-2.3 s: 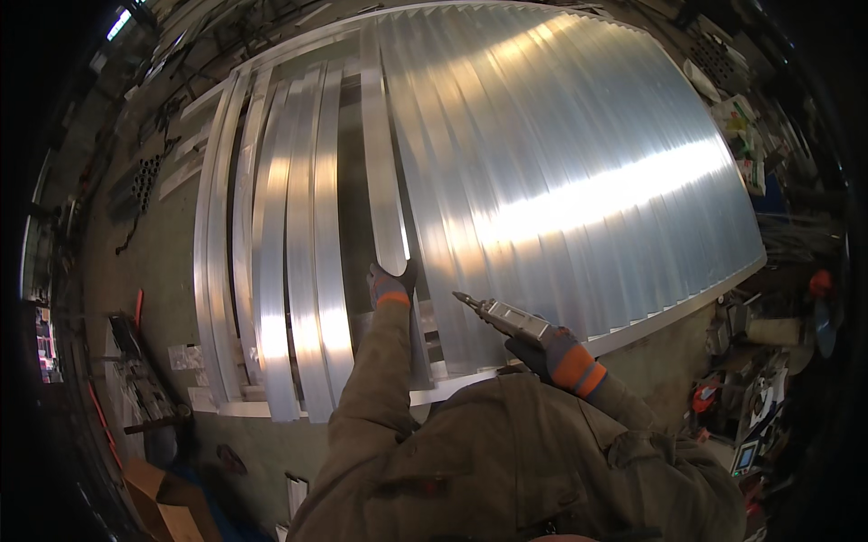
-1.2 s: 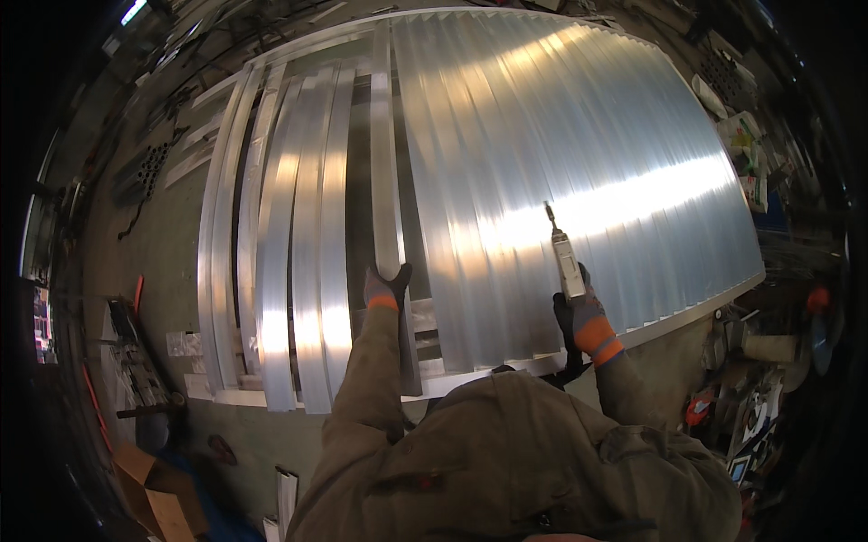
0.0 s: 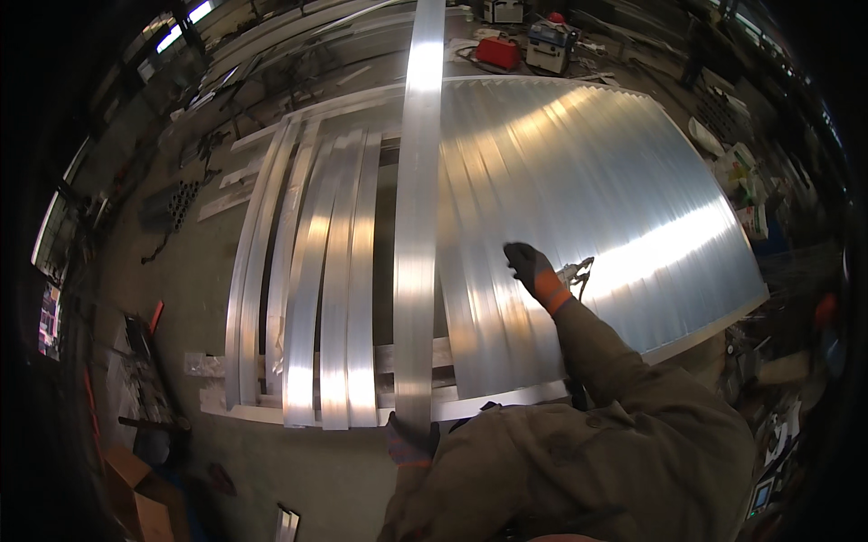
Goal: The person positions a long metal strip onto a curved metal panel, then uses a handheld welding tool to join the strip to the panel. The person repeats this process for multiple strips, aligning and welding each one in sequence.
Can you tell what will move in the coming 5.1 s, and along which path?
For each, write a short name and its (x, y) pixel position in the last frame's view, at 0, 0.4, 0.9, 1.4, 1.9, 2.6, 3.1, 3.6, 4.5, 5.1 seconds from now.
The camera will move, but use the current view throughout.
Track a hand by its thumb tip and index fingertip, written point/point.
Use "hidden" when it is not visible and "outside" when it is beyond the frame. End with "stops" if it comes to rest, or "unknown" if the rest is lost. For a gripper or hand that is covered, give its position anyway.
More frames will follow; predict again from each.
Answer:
long aluminum strip: (419, 169) (499, 186) (427, 242) (418, 230) (416, 230) (415, 233) (415, 233) (415, 236) (548, 233) (696, 309)
left hand: (434, 424)/(394, 411) (435, 452)/(411, 441) (437, 343)/(396, 332) (441, 308)/(406, 307) (415, 312)/(404, 304) (440, 309)/(405, 305) (427, 310)/(406, 303) (424, 315)/(404, 306) (498, 377)/(471, 353) (635, 379)/(616, 347)
right hand: (505, 249)/(507, 247) (503, 141)/(493, 150) (524, 352)/(530, 333) (531, 371)/(538, 353) (527, 366)/(533, 348) (521, 364)/(526, 345) (521, 367)/(526, 348) (522, 370)/(527, 351) (550, 403)/(555, 387) (648, 456)/(655, 449)

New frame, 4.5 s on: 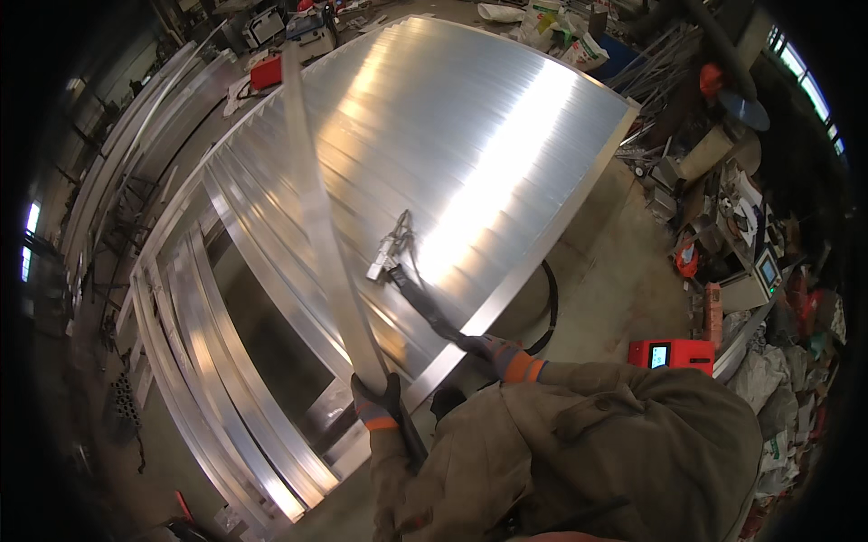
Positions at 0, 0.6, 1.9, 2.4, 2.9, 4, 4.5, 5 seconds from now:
long aluminum strip: (320, 230) (541, 170) (606, 100) (591, 73) (568, 62) (512, 36) stops
left hand: (394, 374)/(361, 369) (534, 277)/(489, 265) (607, 156)/(586, 155) (590, 117)/(576, 111) (561, 82)/(549, 79) (487, 49)/(475, 56) (443, 51)/(438, 64) (443, 47)/(441, 54)
right hand: (467, 358)/(462, 340) (619, 325)/(622, 313) (692, 227)/(692, 229) (653, 157)/(652, 157) (635, 112)/(635, 117) (529, 73)/(530, 75) (507, 62)/(510, 67) (499, 76)/(505, 83)

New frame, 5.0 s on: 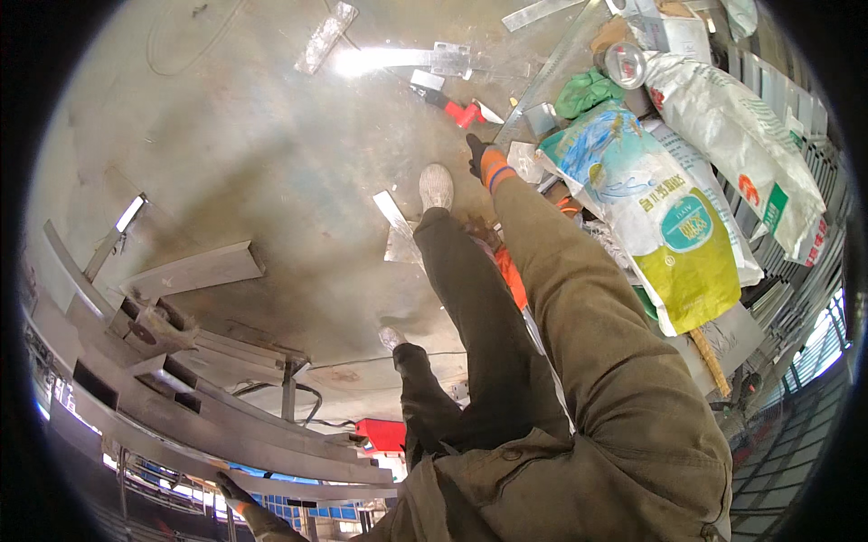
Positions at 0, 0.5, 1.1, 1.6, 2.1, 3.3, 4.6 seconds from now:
long aluminum strip: (330, 509) (330, 509) (330, 509) (330, 509) (330, 509) (339, 459) (336, 459)
red cordless angle grinder: (461, 114) (463, 111) (460, 201) outside outside (359, 541) (334, 502)
left hand: (216, 472)/(216, 473) (212, 478)/(210, 480) (224, 447)/(215, 452) (421, 529)/(381, 526) (422, 537)/(416, 522) (332, 486)/(329, 486) (321, 487)/(320, 488)
right hand: (464, 134)/(470, 145) (467, 105)/(470, 117) (443, 188)/(473, 151) outside outside (373, 534)/(362, 532) (344, 498)/(335, 493)

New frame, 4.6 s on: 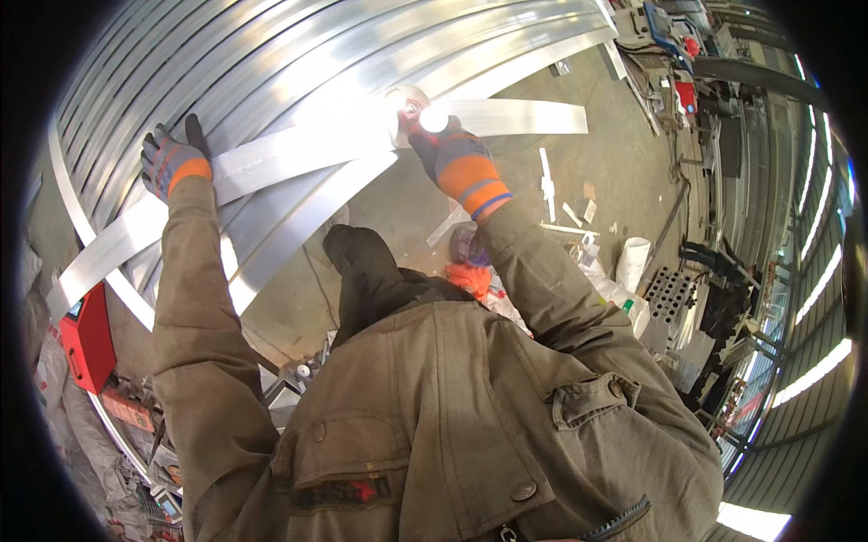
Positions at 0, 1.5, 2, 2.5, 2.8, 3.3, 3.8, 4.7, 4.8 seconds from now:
long aluminum strip: (298, 149) (296, 160) stops
red cordless angle grinder: (416, 117) (401, 133) (400, 141) (421, 141) (393, 141) (400, 138) (424, 137) (420, 144) (396, 144)
left hand: (193, 117)/(155, 125) (191, 124)/(155, 131) (180, 130)/(149, 137) (173, 132)/(142, 145) (175, 130)/(141, 141) (176, 130)/(140, 141) (173, 133)/(143, 143) (158, 153)/(141, 149) (167, 139)/(141, 145)
right hand: (417, 139)/(446, 127) (427, 153)/(434, 127) (434, 150)/(440, 128) (447, 150)/(453, 128) (430, 147)/(433, 124) (436, 149)/(438, 123) (447, 145)/(454, 125) (437, 155)/(445, 129) (427, 152)/(435, 130)

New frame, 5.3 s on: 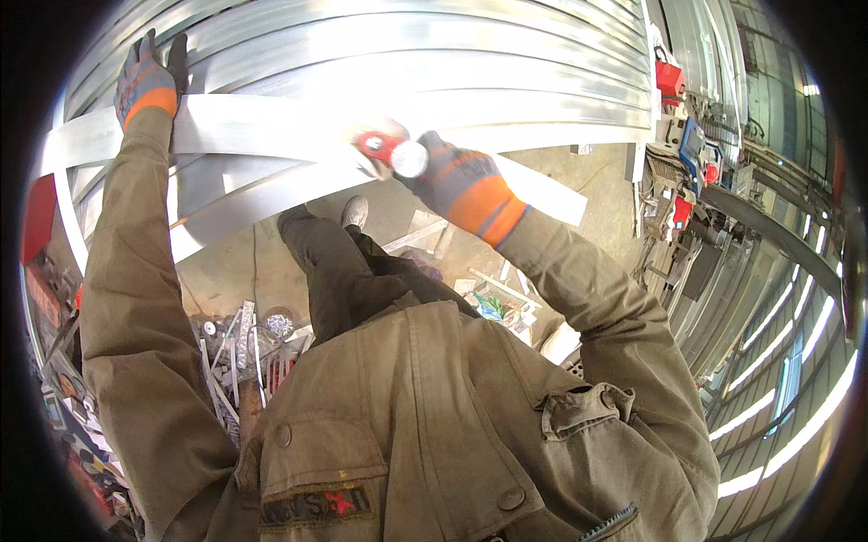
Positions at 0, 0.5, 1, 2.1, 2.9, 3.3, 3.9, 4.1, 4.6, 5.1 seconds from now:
long aluminum strip: (274, 127) (266, 124) (266, 124) (272, 125) (289, 135) (300, 135) (292, 134) stops
red cordless angle grinder: (384, 149) (409, 159) (409, 160) (444, 149) (469, 163) (395, 186) (428, 167) (390, 159) (396, 149) (417, 152)
left hand: (181, 38)/(147, 31) (168, 43)/(150, 28) (151, 58)/(146, 35) (175, 45)/(147, 32) (180, 41)/(149, 34) (200, 45)/(176, 30) stops
right hand: (413, 179)/(434, 155) (430, 184)/(451, 161) (424, 186)/(446, 158) (452, 171)/(473, 146) (454, 184)/(477, 174) (385, 216)/(412, 217) (401, 188)/(430, 195) (378, 188)/(408, 196) (382, 178)/(410, 189) (392, 175)/(418, 192)

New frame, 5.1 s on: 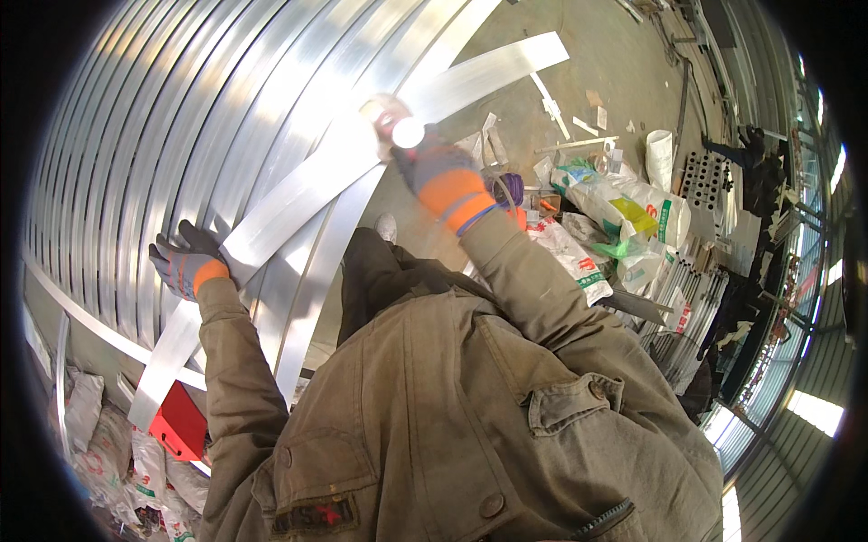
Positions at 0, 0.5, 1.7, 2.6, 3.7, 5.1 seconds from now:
red cordless angle grinder: (392, 125) (402, 132) (389, 162) (382, 165) (395, 144) (391, 164)
right hand: (392, 155)/(423, 147) (402, 162)/(427, 160) (396, 196)/(422, 180) (394, 192)/(420, 175) (402, 163)/(426, 154) (404, 197)/(429, 181)

